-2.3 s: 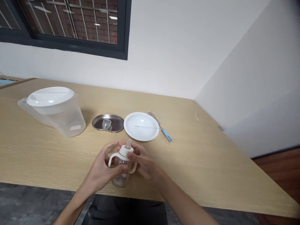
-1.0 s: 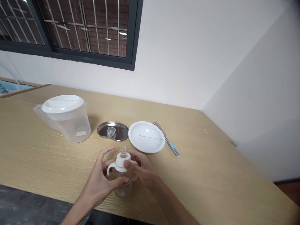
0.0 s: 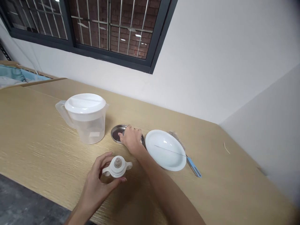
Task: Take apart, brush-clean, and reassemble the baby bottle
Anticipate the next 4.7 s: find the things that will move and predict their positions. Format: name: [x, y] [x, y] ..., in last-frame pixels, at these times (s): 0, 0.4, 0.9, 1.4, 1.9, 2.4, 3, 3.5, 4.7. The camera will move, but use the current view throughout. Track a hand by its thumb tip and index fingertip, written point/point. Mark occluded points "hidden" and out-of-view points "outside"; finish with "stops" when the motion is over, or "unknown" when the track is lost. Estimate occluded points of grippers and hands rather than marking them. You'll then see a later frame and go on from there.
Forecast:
baby bottle with white handles: [117, 169] [119, 167] [126, 169] [126, 171] [123, 170] [124, 172] [126, 172] stops
clear plastic bottle cap: [131, 138] [132, 137] [134, 159] [133, 163] [152, 149] [159, 157] [151, 167] [156, 163] [160, 164]
left hand: [122, 174]/[110, 154] [124, 172]/[114, 153] [135, 174]/[126, 154] [134, 175]/[126, 154] [125, 173]/[123, 158] [123, 173]/[130, 161] [125, 173]/[132, 161] [125, 173]/[132, 162] [126, 175]/[133, 164]
right hand: [120, 133]/[128, 130] [129, 135]/[135, 128] [136, 172]/[127, 147] [137, 172]/[123, 151] [152, 157]/[148, 139] [159, 166]/[157, 150] [157, 174]/[152, 159] [158, 172]/[152, 159] [159, 174]/[163, 158]

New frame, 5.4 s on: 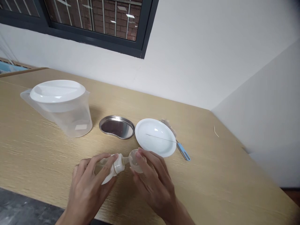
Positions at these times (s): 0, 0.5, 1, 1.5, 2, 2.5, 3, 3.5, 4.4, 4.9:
baby bottle with white handles: [110, 166] [109, 167] [105, 167] [106, 168] [107, 170] [106, 171] [105, 172] [107, 173] stops
clear plastic bottle cap: [137, 161] [138, 161] [142, 159] [146, 163] [140, 164] [142, 164] [142, 164] [143, 163] [143, 165] [146, 167]
left hand: [111, 167]/[117, 156] [110, 168]/[117, 157] [108, 169]/[113, 156] [108, 169]/[114, 156] [112, 172]/[117, 160] [111, 174]/[115, 159] [111, 175]/[114, 161] [112, 174]/[116, 161] stops
right hand: [141, 170]/[139, 156] [140, 170]/[139, 156] [143, 167]/[143, 150] [154, 156]/[145, 152] [141, 177]/[144, 155] [143, 175]/[148, 153] [143, 175]/[147, 152] [143, 175]/[148, 152] [142, 176]/[147, 154] [144, 178]/[151, 156]

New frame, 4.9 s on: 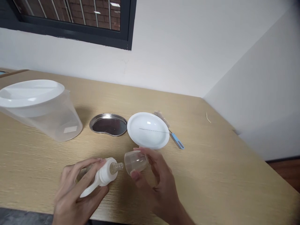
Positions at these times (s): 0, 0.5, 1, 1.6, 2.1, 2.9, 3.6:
baby bottle with white handles: [97, 175] [98, 176] [98, 175] [98, 173] [100, 172] [117, 175] [120, 174]
clear plastic bottle cap: [136, 162] [129, 168] [133, 167] [132, 167] [133, 168] [131, 157] [131, 155]
left hand: [104, 176]/[104, 163] [107, 178]/[107, 162] [105, 178]/[106, 161] [107, 174]/[107, 160] [108, 174]/[108, 159] [126, 180]/[119, 153] [130, 175]/[116, 151]
right hand: [135, 173]/[140, 151] [132, 182]/[134, 161] [136, 179]/[137, 158] [137, 181]/[137, 157] [138, 183]/[135, 159] [137, 170]/[133, 143] [138, 166]/[129, 153]

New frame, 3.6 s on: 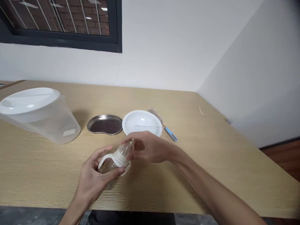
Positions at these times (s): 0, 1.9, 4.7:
baby bottle with white handles: [115, 166] [114, 142] [114, 142]
clear plastic bottle cap: [126, 150] [112, 135] [112, 135]
left hand: [124, 166]/[112, 147] [104, 154]/[95, 135] [89, 123]/[89, 130]

